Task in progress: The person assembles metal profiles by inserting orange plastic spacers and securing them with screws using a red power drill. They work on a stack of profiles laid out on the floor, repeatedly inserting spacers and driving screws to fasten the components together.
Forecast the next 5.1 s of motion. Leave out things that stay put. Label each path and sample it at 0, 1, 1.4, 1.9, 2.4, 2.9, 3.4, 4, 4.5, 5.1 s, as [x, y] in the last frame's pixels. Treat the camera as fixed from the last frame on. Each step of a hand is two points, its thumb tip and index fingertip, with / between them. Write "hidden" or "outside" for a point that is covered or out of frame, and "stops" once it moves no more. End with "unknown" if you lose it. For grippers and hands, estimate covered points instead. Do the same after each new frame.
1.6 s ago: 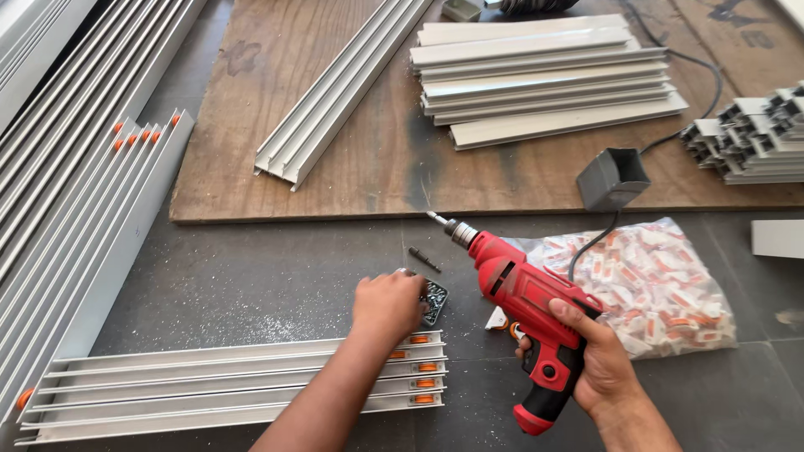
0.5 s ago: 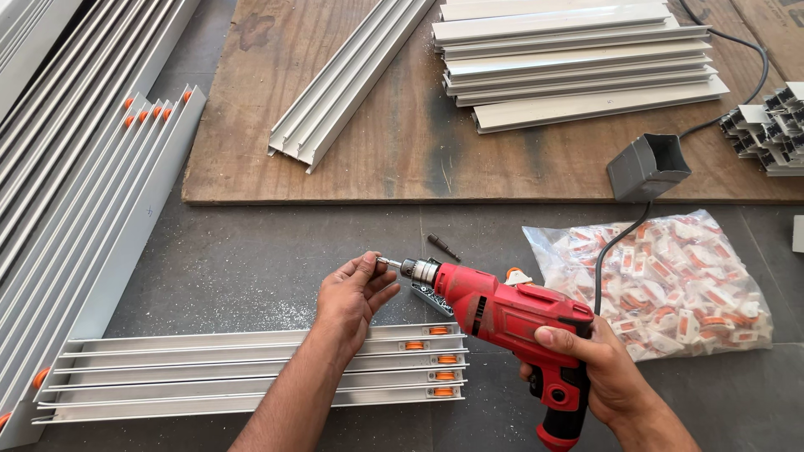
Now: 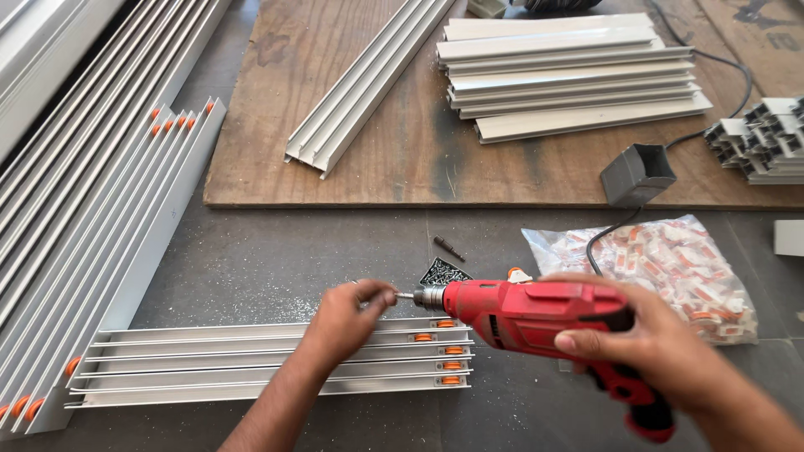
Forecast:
red power drill: [534, 320] [462, 322] [470, 315] [471, 313] [448, 321] [451, 330] [447, 325] [470, 318] [573, 308] [557, 309]
left hand: [388, 300]/[393, 297] [416, 394]/[420, 322] [425, 395]/[428, 323] [427, 395]/[430, 321] [432, 406]/[425, 313] [431, 402]/[424, 311] [430, 400]/[424, 310] [431, 402]/[426, 313] [433, 293]/[426, 281] [437, 268]/[430, 267]
right hand: [564, 346]/[553, 292] [475, 369]/[461, 296] [489, 363]/[472, 289] [491, 360]/[476, 289] [481, 362]/[453, 301] [490, 363]/[457, 318] [489, 364]/[451, 305] [520, 360]/[468, 292] [601, 320]/[590, 313] [584, 318]/[567, 287]

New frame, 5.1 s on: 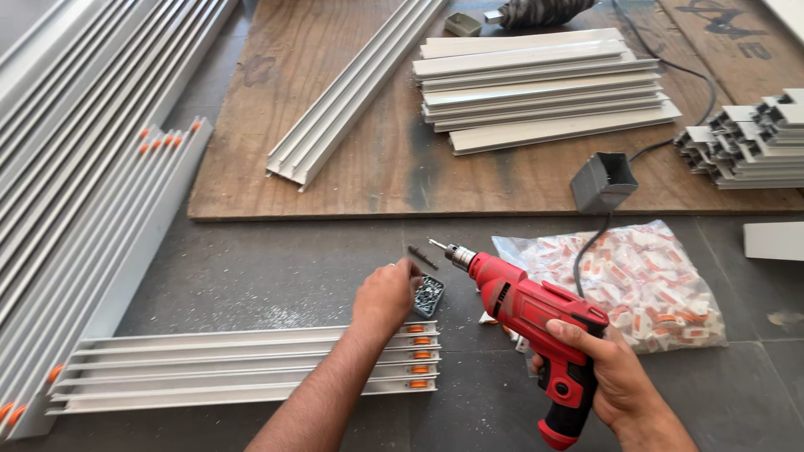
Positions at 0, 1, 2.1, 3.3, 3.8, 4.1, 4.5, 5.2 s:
red power drill: [530, 314] [507, 338] [447, 305] [419, 307] [416, 314] [542, 301] [614, 314] [586, 309]
bundle of short aluminium profiles: [249, 368] [249, 368] [249, 368] [249, 368] [249, 368] [249, 368] [241, 375] [276, 371]
small metal screw: [413, 267] [387, 299] hidden hidden hidden hidden hidden hidden
left hand: [418, 278]/[412, 276] [378, 291]/[386, 298] [406, 362]/[409, 322] [408, 396]/[401, 318] [410, 399]/[399, 316] [403, 413]/[396, 307] [271, 399]/[302, 316] [292, 401]/[307, 318]
right hand: [554, 322]/[541, 293] [529, 368]/[518, 318] [453, 345]/[436, 278] [446, 334]/[424, 296] [449, 333]/[412, 299] [551, 342]/[539, 270] [609, 363]/[629, 309] [523, 359]/[558, 297]

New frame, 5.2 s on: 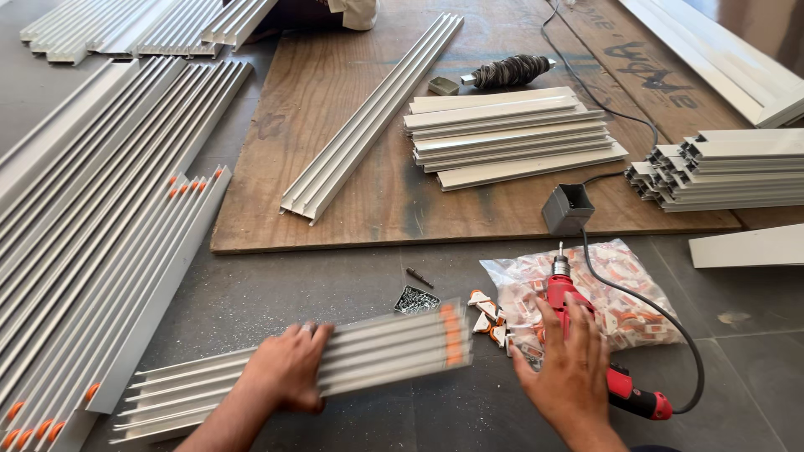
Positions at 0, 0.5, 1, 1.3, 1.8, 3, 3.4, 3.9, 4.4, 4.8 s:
red power drill: [568, 308] [574, 325] stops
bundle of short aluminium profiles: [299, 370] [316, 283] [335, 361] [293, 366] [266, 387] stops
orange and white plastic roller: hidden hidden hidden hidden hidden [457, 362] [454, 370] [457, 366] [435, 368] [428, 366]
left hand: [312, 399]/[323, 326] [345, 258]/[274, 265] [305, 327]/[237, 325] [341, 421]/[335, 332] [317, 424]/[310, 344] [399, 366]/[378, 327] stops
right hand: [515, 351]/[541, 294] [322, 426]/[367, 331] [422, 413]/[395, 337] [385, 417]/[362, 336] [486, 328]/[475, 285] [466, 362]/[464, 350] [469, 373]/[458, 348] [471, 361]/[460, 355] [449, 364]/[448, 359] [449, 348]/[446, 325]

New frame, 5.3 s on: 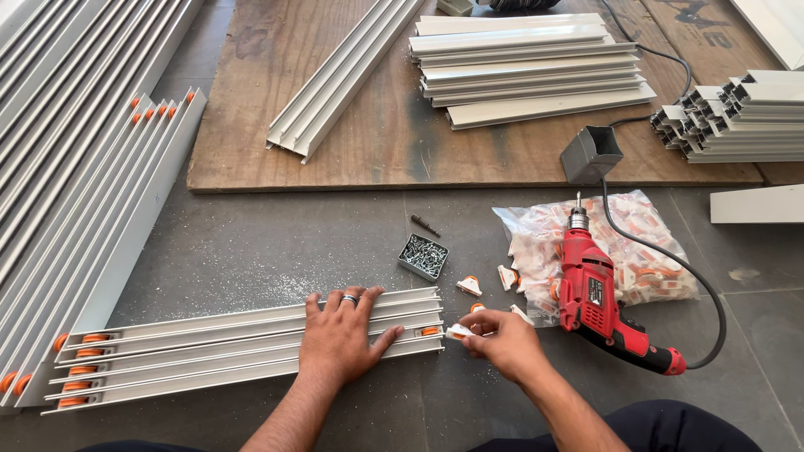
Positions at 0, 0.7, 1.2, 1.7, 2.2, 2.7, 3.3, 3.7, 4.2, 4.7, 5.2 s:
orange and white plastic roller: [460, 333] [453, 341] [442, 343] [431, 343] stops
orange and white plastic roller: [477, 308] [477, 308] [477, 308] [477, 308] [477, 308] [464, 304] [457, 295] [447, 314] [426, 318] stops
orange and white plastic roller: hidden hidden hidden hidden [477, 333] hidden hidden hidden [475, 308] [471, 317] [452, 300]
right hand: [466, 341]/[461, 324] [466, 338]/[460, 324] [455, 350]/[449, 331] [450, 341]/[456, 324] [477, 339]/[489, 325] [474, 318]/[473, 316] [455, 296]/[458, 285] [460, 305]/[451, 313] [492, 291]/[494, 280] [472, 326]/[476, 307] [459, 306]/[459, 291]

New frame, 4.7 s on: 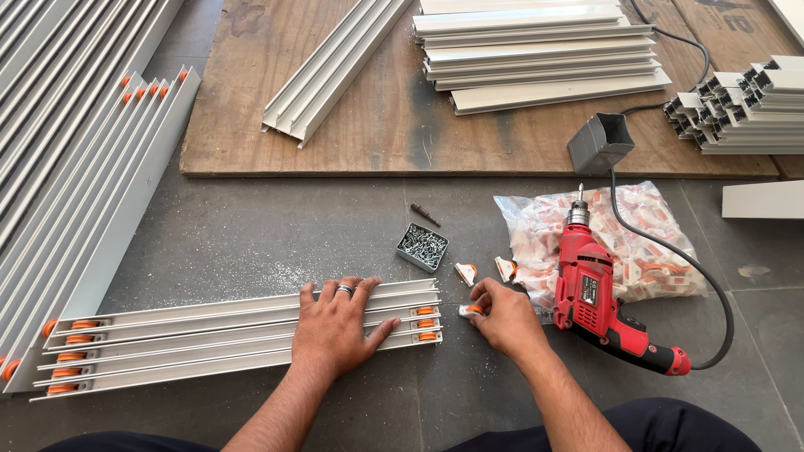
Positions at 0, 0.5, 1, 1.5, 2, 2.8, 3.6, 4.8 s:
orange and white plastic roller: [471, 310] [452, 293] [441, 294] [434, 295] [413, 299] stops
orange and white plastic roller: [465, 274] [465, 274] [465, 274] [465, 274] [465, 274] [452, 275] [449, 267] [439, 283]
right hand: [472, 319]/[477, 300] [459, 299]/[459, 283] [453, 298]/[450, 287] [448, 293]/[442, 290] [450, 291]/[452, 284] [453, 283]/[451, 269] [455, 264]/[453, 255] [435, 282]/[434, 277]

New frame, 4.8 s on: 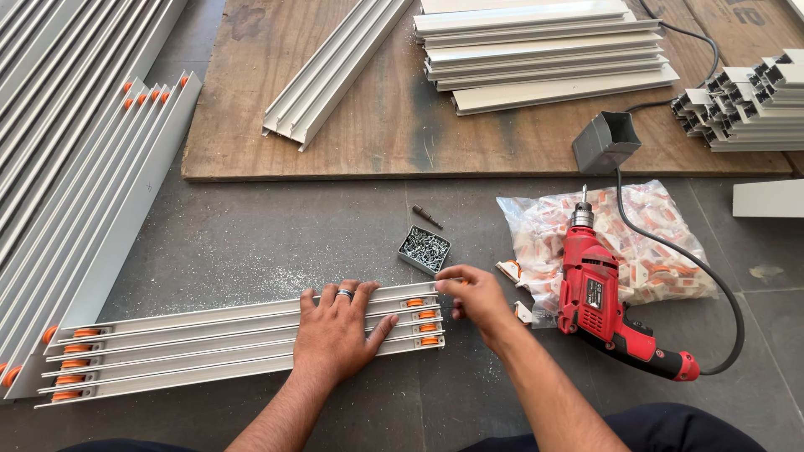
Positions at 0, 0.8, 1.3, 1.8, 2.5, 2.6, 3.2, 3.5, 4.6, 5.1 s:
bundle of short aluminium profiles: [245, 343] [245, 343] [245, 343] [245, 343] [245, 343] [245, 343] [238, 349] [237, 346] [288, 349] [293, 346]
orange and white plastic roller: [441, 286] [484, 286] [442, 285] [425, 289] [419, 293] stops
left hand: [391, 319]/[369, 283] [391, 317]/[370, 282] [390, 319]/[368, 284] [391, 317]/[368, 283] [385, 308]/[360, 285] [383, 306]/[359, 285] [400, 320]/[378, 274] [370, 291]/[362, 281] [384, 305]/[375, 278] [403, 307]/[392, 280]
right hand: [437, 285]/[436, 279] [488, 267]/[482, 261] [446, 289]/[435, 270] [444, 286]/[447, 270] [437, 295]/[438, 289] [437, 294]/[439, 287] [562, 260]/[570, 243] [521, 298]/[525, 278] [680, 281]/[683, 275] outside

